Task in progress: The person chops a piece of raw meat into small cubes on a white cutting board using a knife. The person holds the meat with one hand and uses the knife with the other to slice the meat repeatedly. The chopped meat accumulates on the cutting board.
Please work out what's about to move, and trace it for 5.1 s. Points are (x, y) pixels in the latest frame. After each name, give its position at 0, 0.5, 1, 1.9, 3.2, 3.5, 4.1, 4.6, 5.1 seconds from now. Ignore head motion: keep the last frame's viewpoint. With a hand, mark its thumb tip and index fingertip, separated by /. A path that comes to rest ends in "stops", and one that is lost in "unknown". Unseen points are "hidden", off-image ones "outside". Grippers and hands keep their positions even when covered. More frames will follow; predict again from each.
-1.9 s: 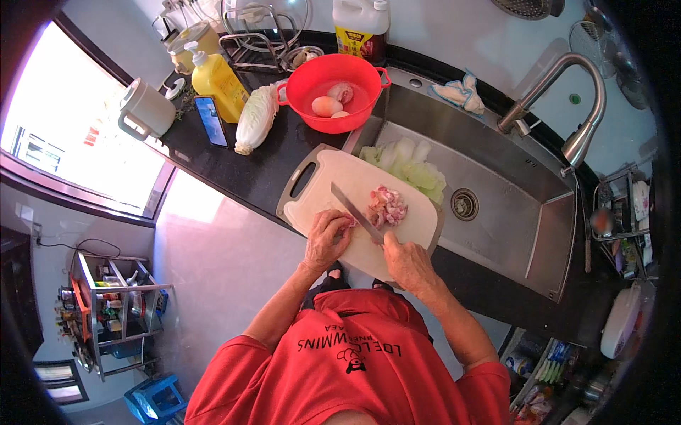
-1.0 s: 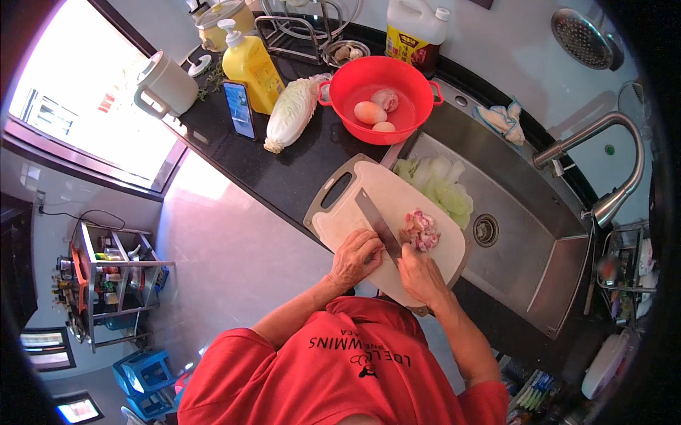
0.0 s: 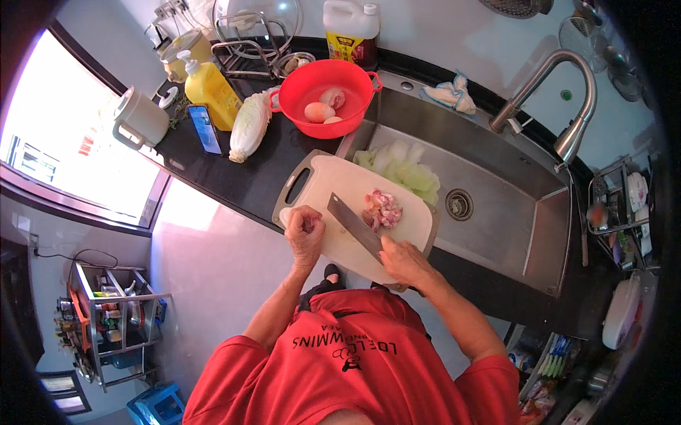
steel cleaver knife: (358, 227) (369, 199) (360, 212) (358, 227) (357, 228) (338, 204) (329, 195) (371, 215) (357, 235)
small piece of raw meat: (315, 220) (335, 225) (309, 207) (350, 230) (350, 233) stops
left hand: (320, 221)/(318, 218) (343, 231)/(337, 218) (311, 212)/(304, 211) (348, 240)/(349, 233) (350, 244)/(350, 239) (350, 243)/(348, 237) (350, 240)/(348, 234) (346, 236)/(344, 228) (343, 240)/(346, 234)
right hand: (384, 253)/(388, 247) (387, 229)/(393, 228) (377, 247)/(385, 243) (390, 261)/(395, 258) (381, 266)/(383, 262) (363, 240)/(367, 237) (352, 231)/(355, 226) (388, 251)/(396, 248) (383, 272)/(387, 267)

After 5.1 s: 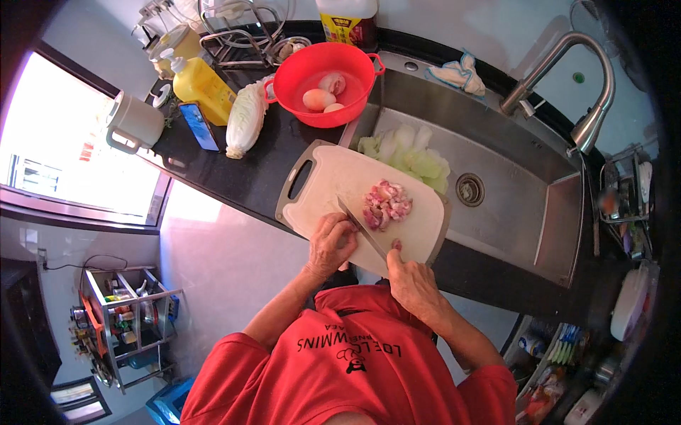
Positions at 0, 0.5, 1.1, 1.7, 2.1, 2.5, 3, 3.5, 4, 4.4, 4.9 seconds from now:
steel cleaver knife: (364, 229) (338, 192) (328, 187) (372, 202) (355, 227) (343, 215) (351, 218) (371, 218) (352, 224) (350, 228) (333, 212)
left hand: (350, 234)/(352, 228) (355, 237)/(354, 226) (357, 235)/(353, 224) (344, 234)/(340, 224) (345, 234)/(346, 227) (347, 237)/(346, 228) (348, 233)/(348, 227) (343, 232)/(338, 222) stops
right hand: (392, 268)/(397, 262) (362, 227)/(367, 222) (359, 218)/(361, 214) (393, 237)/(402, 233) (392, 260)/(395, 254) (376, 250)/(378, 244) (377, 245)/(378, 239) (397, 243)/(403, 237) (386, 256)/(393, 252) (383, 260)/(384, 257) (363, 243)/(367, 236)

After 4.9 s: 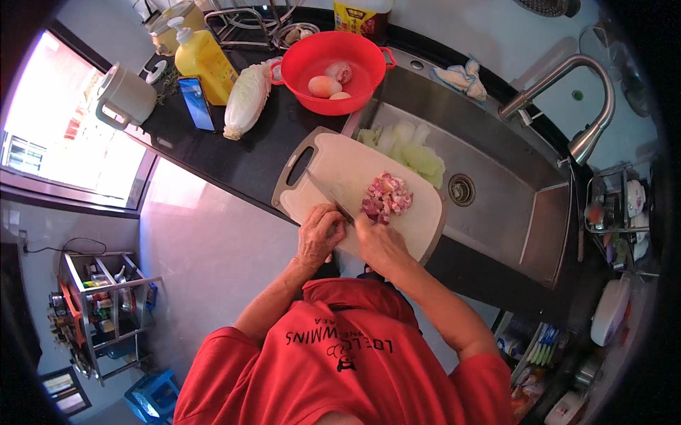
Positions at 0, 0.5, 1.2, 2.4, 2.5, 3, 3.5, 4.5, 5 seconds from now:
steel cleaver knife: (333, 201) (381, 197) (352, 230) (405, 185) (412, 184) (434, 185) (399, 190) (421, 198) (434, 210)
small piece of raw meat: (343, 218) (337, 219) (339, 221) (355, 205) hidden hidden hidden hidden hidden
left hand: (340, 226)/(341, 216) (336, 223)/(336, 215) (338, 230)/(338, 225) (347, 202)/(347, 196) (359, 204)/(356, 190) (380, 222)/(357, 177) (372, 217)/(357, 175) (344, 75)/(337, 62) (339, 77)/(331, 71)
right hand: (361, 235)/(366, 228) (396, 235)/(406, 233) (384, 264)/(386, 261) (411, 218)/(409, 218) (421, 216)/(417, 215) (441, 216)/(446, 219) (421, 229)/(425, 224) (419, 238)/(427, 239) (424, 249)/(430, 253)

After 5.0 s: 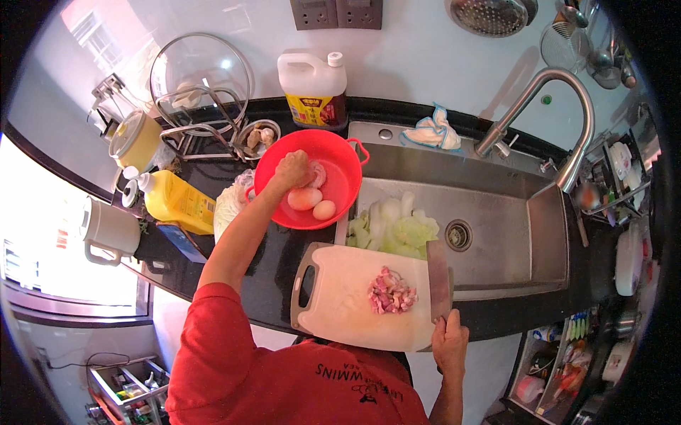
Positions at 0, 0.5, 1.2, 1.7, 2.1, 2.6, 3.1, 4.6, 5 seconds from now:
steel cleaver knife: (439, 283) (437, 277) (390, 309) (399, 315) (390, 317) (359, 324) (332, 327) (343, 320) (325, 313)
large rounded chunk of raw meat: (314, 174) (319, 153) (318, 285) (345, 338) (353, 318) (348, 319) stops
left hand: (311, 172)/(302, 165) (310, 154)/(308, 158) (295, 293)/(295, 292) (326, 336)/(319, 345) (347, 313)/(334, 325) (346, 316)/(333, 314) (341, 323)/(339, 325) (338, 323)/(336, 318) (333, 322)/(331, 318)
right hand: (439, 320)/(446, 321) (436, 319)/(442, 323) (418, 334)/(426, 329) (426, 335)/(433, 329) (415, 346)/(422, 344) (398, 346)/(400, 347) (376, 341)/(377, 340) (381, 337)/(383, 337) (368, 328)/(369, 328)

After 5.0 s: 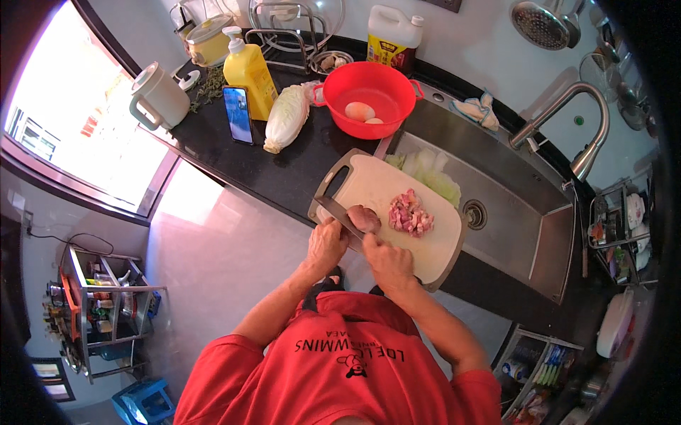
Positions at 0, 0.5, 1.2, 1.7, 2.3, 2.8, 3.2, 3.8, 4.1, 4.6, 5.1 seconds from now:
steel cleaver knife: (343, 218) (382, 242) (409, 250) (413, 237) (425, 242) (404, 241) (409, 229) (388, 232) (368, 203) (401, 232) (385, 235)
large rounded chunk of raw meat: (364, 219) (373, 230) (373, 230) (366, 227) (359, 158) stops
thin fatty strip of raw meat: hidden (328, 198) (365, 180) (361, 180) (363, 178) (372, 211) (374, 224) (377, 221) (376, 222) (371, 228) (367, 233)
left hand: (345, 233)/(344, 229) (326, 189)/(327, 190) (368, 189)/(362, 168) (365, 242)/(368, 215) (364, 183)/(363, 166) (373, 226)/(373, 212) (373, 241)/(369, 231) (374, 233)/(376, 227) (376, 237)/(376, 229) (375, 234)/(369, 221) (369, 234)/(371, 226)
right hand: (377, 248)/(378, 247) (401, 279)/(404, 279) (420, 287)/(427, 288) (421, 274)/(430, 276) (424, 282)/(431, 285) (419, 273)/(425, 275) (427, 267)/(434, 265) (413, 270)/(416, 267) (386, 239)/(390, 237) (422, 265)/(428, 264) (411, 269)/(415, 268)

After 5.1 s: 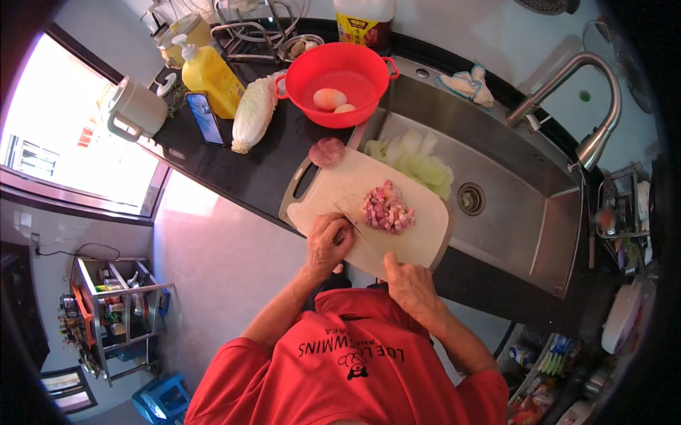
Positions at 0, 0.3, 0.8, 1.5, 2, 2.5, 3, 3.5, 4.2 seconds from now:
steel cleaver knife: (361, 233) (339, 209) (369, 223) (349, 236) (323, 218) (358, 225) (362, 231) (341, 226) (383, 217)
thin fatty strip of raw meat: (343, 231) (345, 234) (343, 225) (331, 223) (335, 228) (318, 223) (348, 228) stops
left hand: (346, 231)/(346, 223) (348, 233)/(347, 225) (348, 228)/(342, 216) (336, 239)/(337, 229) (336, 241)/(337, 232) (320, 230)/(320, 225) (345, 241)/(349, 232) (348, 244)/(350, 232) (348, 236)/(351, 231)
right hand: (391, 269)/(395, 267) (369, 246)/(372, 242) (393, 254)/(402, 251) (393, 266)/(394, 265) (362, 249)/(363, 244) (395, 254)/(395, 249) (395, 270)/(401, 268) (370, 266)/(378, 264) (408, 254)/(417, 252)

